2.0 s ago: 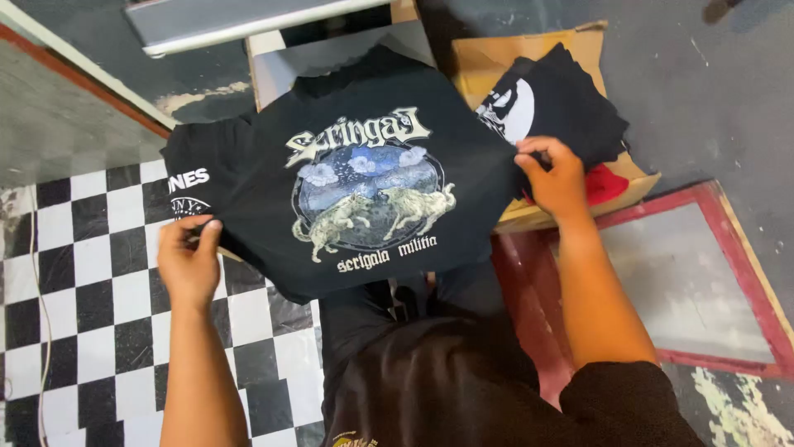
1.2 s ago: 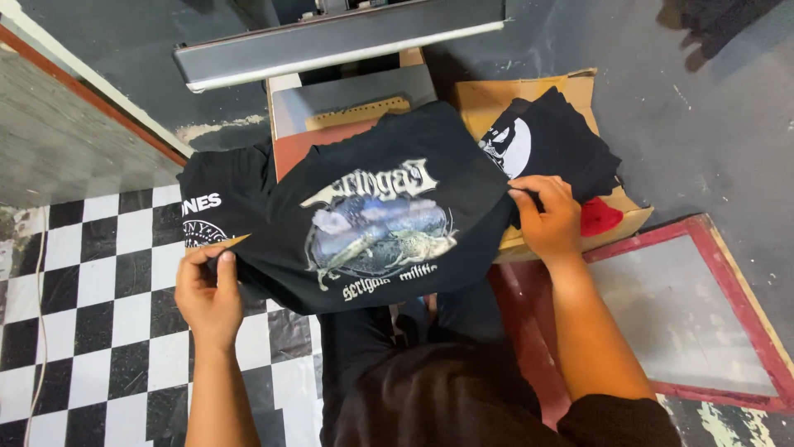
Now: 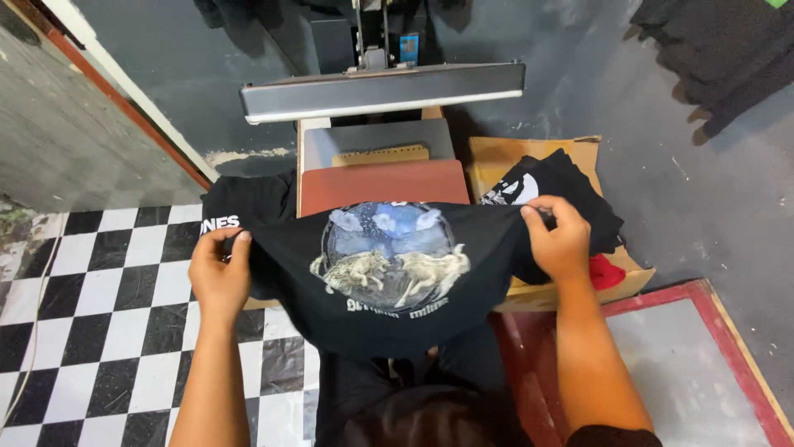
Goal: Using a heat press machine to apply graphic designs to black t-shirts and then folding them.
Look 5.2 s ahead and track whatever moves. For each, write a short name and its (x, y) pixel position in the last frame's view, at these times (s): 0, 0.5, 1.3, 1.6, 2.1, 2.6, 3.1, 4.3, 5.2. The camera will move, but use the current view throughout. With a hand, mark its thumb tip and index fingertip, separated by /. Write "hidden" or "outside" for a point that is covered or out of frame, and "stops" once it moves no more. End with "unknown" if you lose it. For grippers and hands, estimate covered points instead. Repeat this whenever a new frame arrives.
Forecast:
black t-shirt with blue wolf graphic: (390, 255) (383, 245) (397, 261) (396, 259) (397, 258) (407, 258) (378, 290) (219, 301) (237, 304)
left hand: (246, 234)/(239, 232) (239, 212)/(229, 214) (392, 231)/(391, 220) (391, 234)/(390, 212) (357, 186)/(376, 174) (363, 205)/(368, 194) (277, 298)/(267, 290) (109, 342)/(80, 338) (141, 338)/(125, 333)
right hand: (528, 205)/(535, 200) (522, 184)/(527, 181) (403, 236)/(403, 220) (402, 240)/(408, 215) (434, 263)/(441, 245) (463, 263)/(470, 248) (453, 266)/(448, 255) (257, 254)/(251, 250) (272, 256)/(265, 250)

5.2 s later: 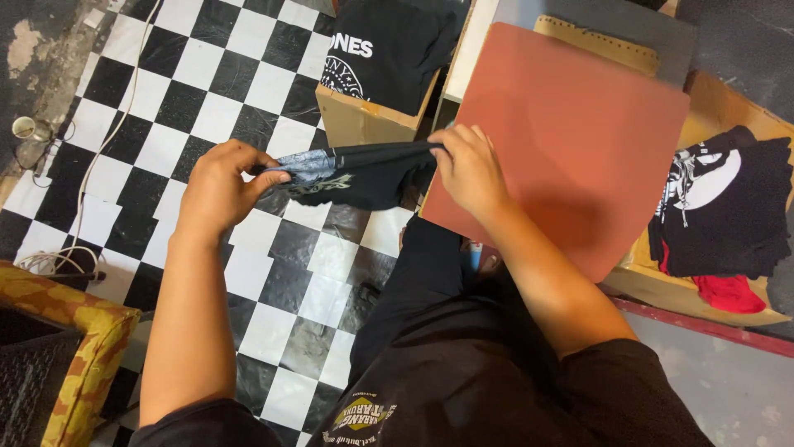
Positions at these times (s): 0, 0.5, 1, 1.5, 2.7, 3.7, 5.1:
black t-shirt with blue wolf graphic: (354, 174) (344, 187) (361, 8) (399, 58) stops
black t-shirt with white woman portrait: (722, 201) (722, 201) (722, 201) (722, 201) (722, 201) (722, 201) (709, 221)
red-brown heat press platen: (558, 147) (558, 147) (558, 147) (558, 147) (565, 165) (600, 105) (657, 116)
left hand: (289, 177)/(275, 165) (251, 155)/(243, 142) outside (303, 150)/(298, 137) (437, 233)/(424, 185) (457, 172)/(438, 128) (544, 196)/(547, 180)
right hand: (436, 150)/(433, 139) (423, 163)/(421, 151) (460, 21)/(456, 6) (424, 151)/(420, 140) (575, 289)/(625, 251) (600, 232)/(632, 212) (646, 209)/(660, 198)

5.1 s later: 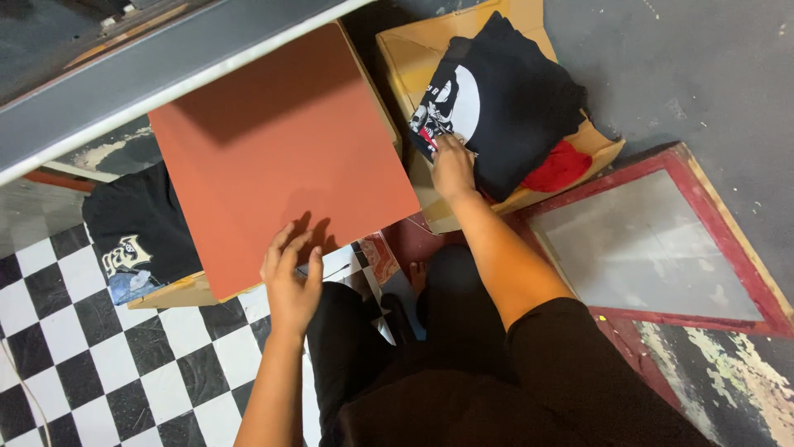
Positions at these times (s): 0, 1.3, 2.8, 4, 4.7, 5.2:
black t-shirt with white woman portrait: (499, 106) (512, 108) (309, 310) (349, 275) (333, 300) (378, 297)
left hand: (317, 249)/(309, 235) (306, 260)/(303, 250) (229, 336)/(237, 316) (313, 310)/(317, 297) (238, 308)/(250, 300) (341, 318)/(337, 294)
right hand: (435, 152)/(436, 136) (466, 142)/(468, 133) (370, 321)/(358, 286) (345, 309)/(334, 257) (411, 278)/(399, 259) (371, 293)/(362, 270)

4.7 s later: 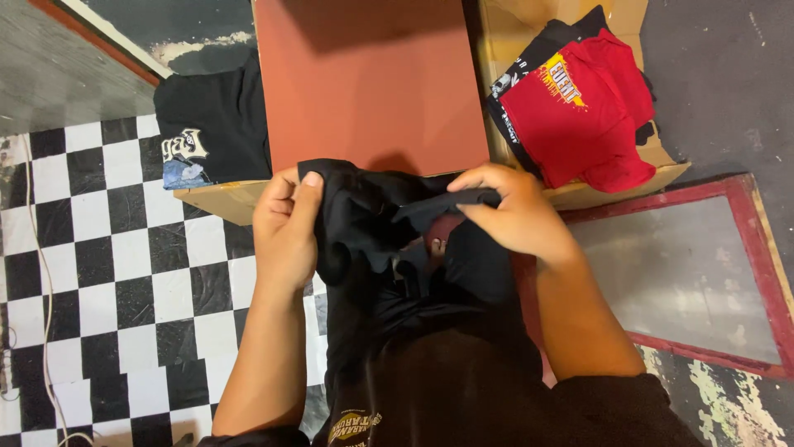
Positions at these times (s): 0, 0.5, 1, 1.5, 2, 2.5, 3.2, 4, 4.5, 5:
black t-shirt with white woman portrait: (378, 217) (423, 222) (449, 225) (416, 220) (439, 192) (444, 193) (449, 212) (421, 184) (407, 196) (409, 197)
left hand: (309, 178)/(321, 175) (403, 208)/(403, 187) (440, 223)/(431, 165) (400, 206)/(396, 195) (378, 223)/(365, 206) (398, 226)/(380, 180) (385, 213)/(385, 201) (314, 183)/(309, 179) (301, 178)/(289, 173) (319, 208)/(301, 193)
right hand: (465, 203)/(459, 182) (435, 193)/(434, 168) (481, 181)/(468, 169) (425, 204)/(421, 189) (492, 154)/(492, 148) (472, 167)/(468, 156) (525, 167)/(517, 143) (537, 134)/(537, 128) (519, 138)/(531, 129) (508, 144)/(515, 130)

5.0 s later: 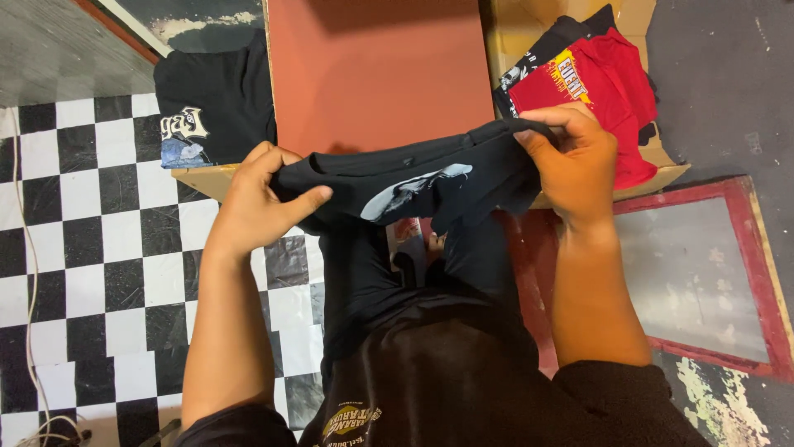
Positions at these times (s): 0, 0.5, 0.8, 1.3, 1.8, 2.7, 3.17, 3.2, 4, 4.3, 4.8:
black t-shirt with white woman portrait: (416, 184) (394, 191) (392, 202) (401, 170) (398, 161) (400, 203) (403, 207) (403, 207) (404, 202) (403, 174) (403, 191)
red-brown heat press platen: (380, 65) (380, 65) (380, 65) (380, 65) (383, 41) (386, 103) stops
left hand: (322, 191)/(304, 175) (276, 161)/(261, 163) (276, 174)/(253, 175) (297, 118)/(284, 111) (305, 139)/(290, 143) (307, 198)/(295, 203) (304, 200)/(292, 203) (304, 200)/(292, 203) (222, 152)/(223, 158) (257, 65)/(218, 48) (280, 203)/(301, 213)
right hand: (519, 133)/(527, 119) (511, 164)/(518, 154) (525, 175)/(520, 160) (504, 98)/(506, 83) (489, 118)/(505, 108) (497, 176)/(506, 167) (505, 179)/(511, 172) (506, 178)/(512, 172) (589, 127)/(573, 114) (512, 39)/(533, 9) (501, 167)/(492, 173)

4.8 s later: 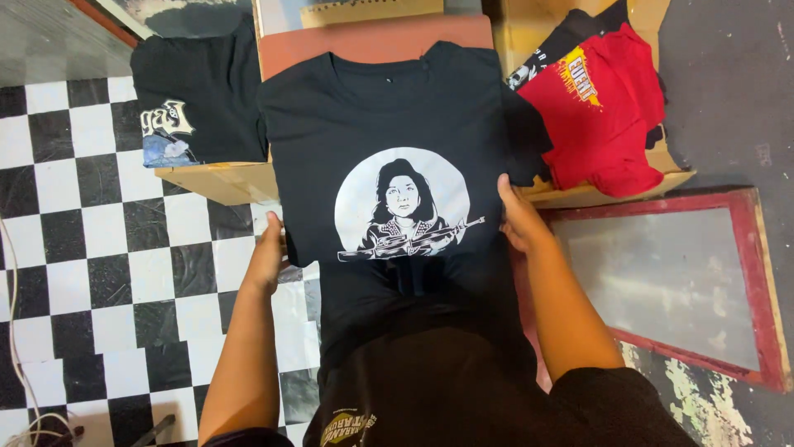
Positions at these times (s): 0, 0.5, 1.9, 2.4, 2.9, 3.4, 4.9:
black t-shirt with white woman portrait: (401, 201) (405, 206) (395, 117) (396, 127) stops
left hand: (272, 215)/(294, 222) (270, 223)/(278, 234) (282, 171)/(273, 165) (274, 194)/(281, 200) (267, 207)/(271, 211) (283, 226)/(282, 235) (325, 270)/(280, 221)
right hand: (502, 179)/(492, 182) (511, 199)/(508, 188) (509, 143)/(521, 131) (515, 155)/(527, 138) (502, 176)/(499, 170) (506, 192)/(529, 176) (482, 257)/(503, 196)

